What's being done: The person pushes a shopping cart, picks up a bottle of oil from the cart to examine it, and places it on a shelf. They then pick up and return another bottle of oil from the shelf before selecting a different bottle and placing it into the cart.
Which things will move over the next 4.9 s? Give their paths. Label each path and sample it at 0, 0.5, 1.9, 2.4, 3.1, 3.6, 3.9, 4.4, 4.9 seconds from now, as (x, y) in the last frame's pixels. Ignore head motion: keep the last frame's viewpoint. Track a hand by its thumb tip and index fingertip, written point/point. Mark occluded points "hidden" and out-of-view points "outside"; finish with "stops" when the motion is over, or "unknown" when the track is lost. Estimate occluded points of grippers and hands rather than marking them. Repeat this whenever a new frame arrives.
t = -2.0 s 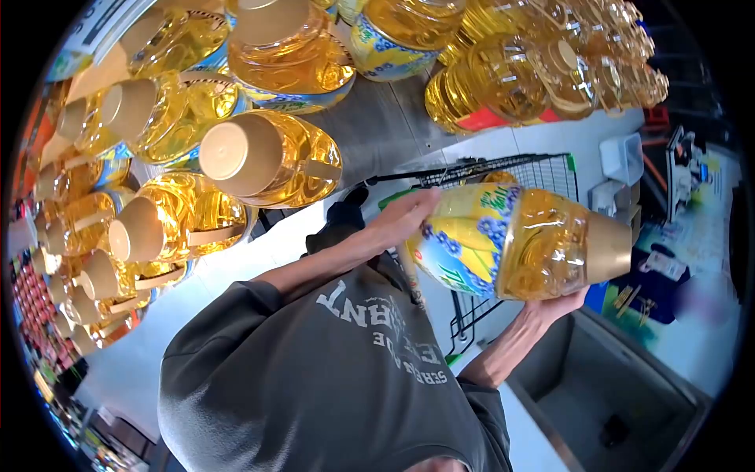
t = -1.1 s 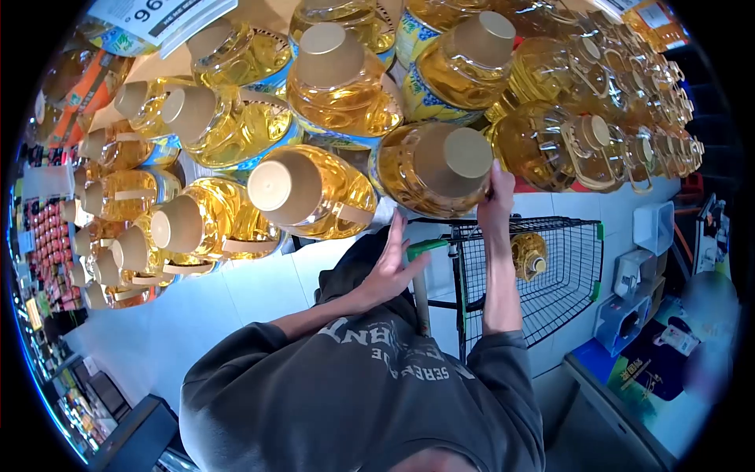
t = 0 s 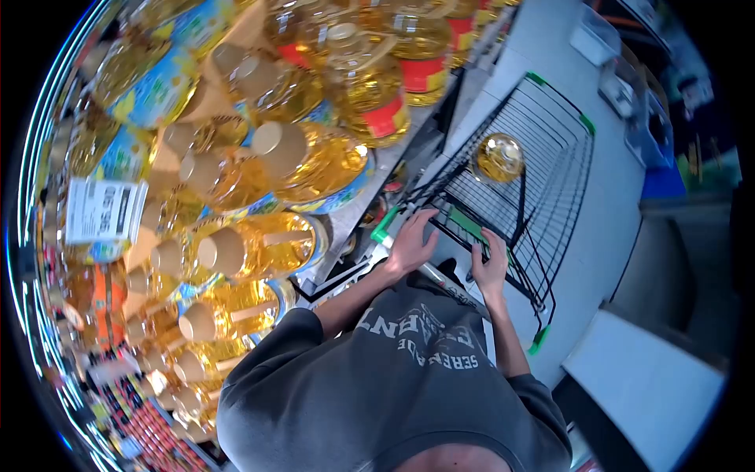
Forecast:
black wire shopping cart with green trim: (507, 195) (513, 207) (580, 229) (594, 172) (602, 96) (616, 71) (621, 61) (627, 49) (620, 29)
left hand: (436, 233)/(435, 212) (452, 251)/(458, 230) (473, 221)/(480, 205) (510, 223)/(512, 199) (527, 142)/(529, 127) (537, 97)/(537, 88) (543, 82)/(542, 74) (560, 69)/(557, 62) (571, 57)/(568, 51)
right hand: (476, 246)/(484, 233) (501, 298)/(518, 287) (521, 274)/(534, 265) (560, 257)/(564, 251) (581, 187)/(581, 187) (586, 141)/(586, 146) (590, 122)/(590, 128) (603, 104)/(603, 108) (610, 90)/(610, 93)

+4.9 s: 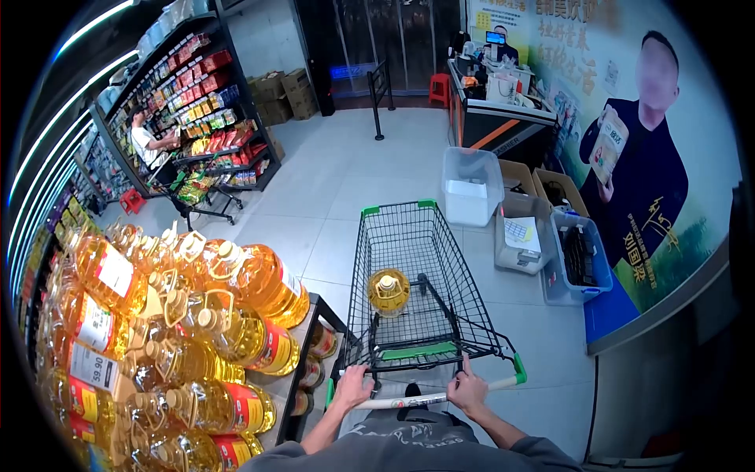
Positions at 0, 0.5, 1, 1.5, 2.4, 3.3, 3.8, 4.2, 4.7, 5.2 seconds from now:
black wire shopping cart with green trim: (415, 289) (410, 253) (398, 225) (367, 212) (300, 207) (257, 204) (241, 199) (226, 201) (209, 206) (195, 209)
left hand: (373, 381)/(367, 368) (387, 340)/(380, 329) (402, 301)/(394, 293) (392, 277)/(382, 273) (339, 239)/(326, 241) (287, 224)/(273, 229) (263, 218)/(251, 222) (245, 217)/(236, 223) (224, 218)/(215, 224) (208, 220)/(201, 227)
right hand: (454, 382)/(457, 381) (465, 332)/(469, 329) (470, 277)/(471, 276) (446, 243)/(449, 242) (369, 196)/(373, 197) (312, 188)/(315, 188) (285, 184)/(288, 183) (268, 186)/(270, 185) (245, 188)/(248, 187) (228, 191)/(231, 191)

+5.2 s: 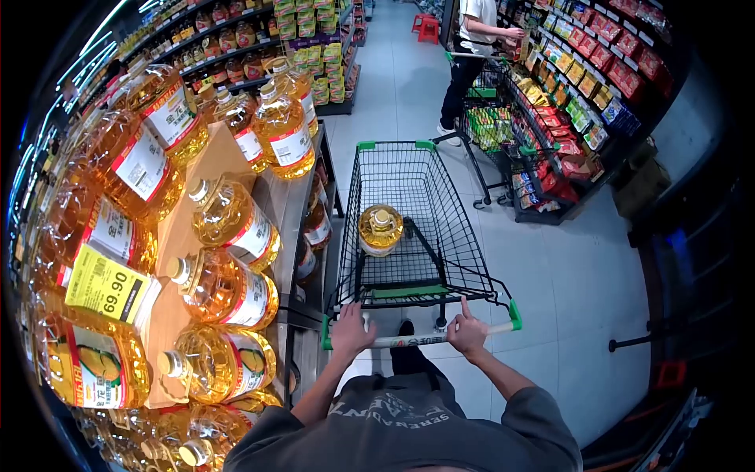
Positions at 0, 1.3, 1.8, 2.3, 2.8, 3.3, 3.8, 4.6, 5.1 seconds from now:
black wire shopping cart with green trim: (409, 230) (390, 171) (382, 174) (382, 183) stops
corn oil bottle with red and white label: (380, 229) (380, 229) (380, 229) (380, 229) (365, 231) (379, 253) (411, 224) (455, 178) (452, 183)
left hand: (373, 325)/(357, 305) (356, 238)/(344, 223) (346, 219)/(342, 216) (353, 195)/(361, 198) (358, 198)/(368, 197) (358, 206)/(367, 204) (362, 201)/(380, 209) (362, 180)/(383, 185) (367, 197)/(391, 201)
right hand: (455, 324)/(458, 327) (433, 240)/(438, 243) (435, 229)/(437, 231) (374, 182)/(369, 173) (362, 185)/(368, 187) (365, 190)/(373, 192) (374, 152)/(385, 154) (412, 42)/(418, 45) (408, 57)/(413, 62)

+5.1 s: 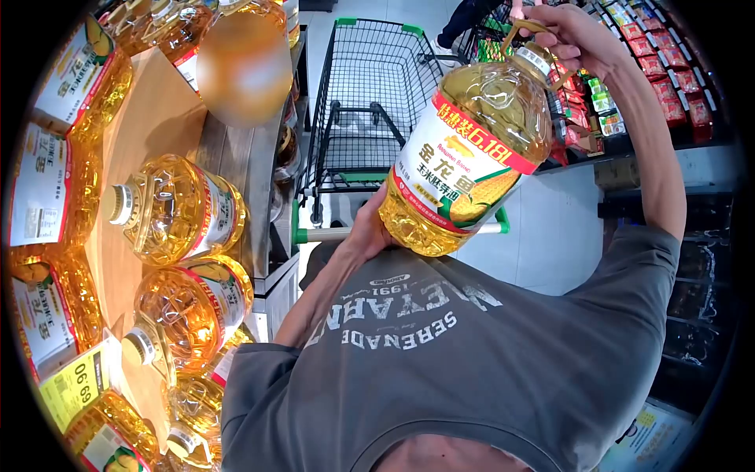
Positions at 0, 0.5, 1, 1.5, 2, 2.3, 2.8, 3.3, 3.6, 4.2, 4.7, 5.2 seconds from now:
black wire shopping cart with green trim: (372, 118) (372, 118) (372, 118) (372, 118) (372, 118) (372, 118) (372, 118) (378, 117) (383, 105) (383, 75) (370, 42) (349, 19)
corn oil bottle with red and white label: (474, 151) (441, 150) (319, 127) (238, 151) (203, 137) (199, 127) (210, 114) (211, 98) stops
left hand: (383, 183)/(410, 183) (376, 195)/(404, 192) (307, 191)/(323, 153) (248, 190)/(254, 143) (240, 177)/(244, 131) (235, 174)/(243, 126) (232, 166)/(253, 115) (345, 192)/(329, 178) (351, 185)/(342, 173) (375, 136)/(367, 133) (381, 83)/(371, 78) (365, 44)/(355, 41)
right hand: (527, 10)/(538, 26) outside/(501, 23) outside/(374, 6) (237, 106)/(281, 91) (181, 105)/(197, 91) (177, 84)/(190, 77) (274, 52)/(253, 40) (448, 177)/(450, 151) (467, 188)/(472, 169) (477, 130)/(477, 122) (465, 72)/(464, 70) (441, 29)/(439, 29)

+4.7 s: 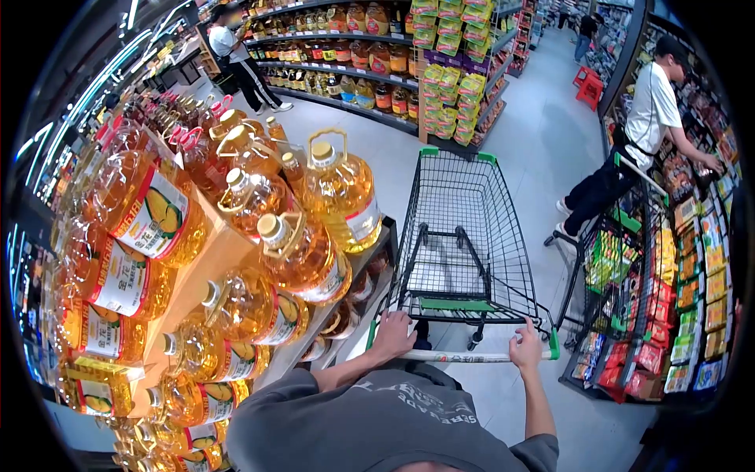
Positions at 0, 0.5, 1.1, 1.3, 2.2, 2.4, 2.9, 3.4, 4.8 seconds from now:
black wire shopping cart with green trim: (460, 248) (455, 198) (442, 160) (436, 148) (388, 119) (371, 114) (338, 106) (313, 104) (272, 104)
left hand: (414, 333)/(409, 323) (429, 275)/(423, 267) (445, 227)/(437, 223) (454, 207)/(446, 205) (412, 150)/(405, 152) (397, 141)/(390, 143) (361, 124)/(354, 126) (331, 107)/(324, 109) (276, 103)/(272, 105)
right hand: (515, 338)/(517, 334) (524, 270)/(524, 268) (522, 207)/(522, 206) (518, 179)/(517, 179) (458, 118)/(457, 119) (441, 109)/(441, 110) (400, 92)/(400, 93) (362, 83)/(364, 86) (301, 81)/(304, 84)

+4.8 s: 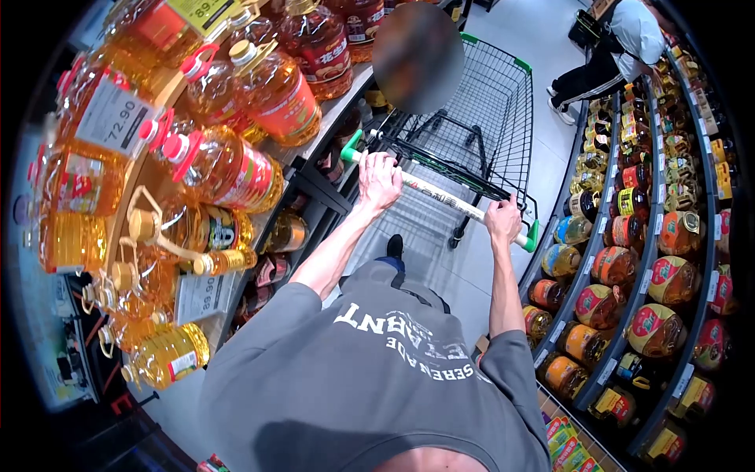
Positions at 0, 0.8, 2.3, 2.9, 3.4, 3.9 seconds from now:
black wire shopping cart with green trim: (472, 130) (478, 104) (453, 128) stops
dark oil bottle with orange label: (285, 232) (285, 232) (285, 232) (274, 218) (282, 230) hidden
left hand: (400, 170)/(394, 162) (414, 128)/(408, 127) (360, 339)/(358, 339) (270, 249)/(258, 249) (250, 236)/(244, 231) unknown
right hand: (497, 203)/(498, 206) (506, 160)/(509, 159) (377, 249)/(372, 240) (273, 242)/(267, 221) (258, 227)/(253, 215) unknown

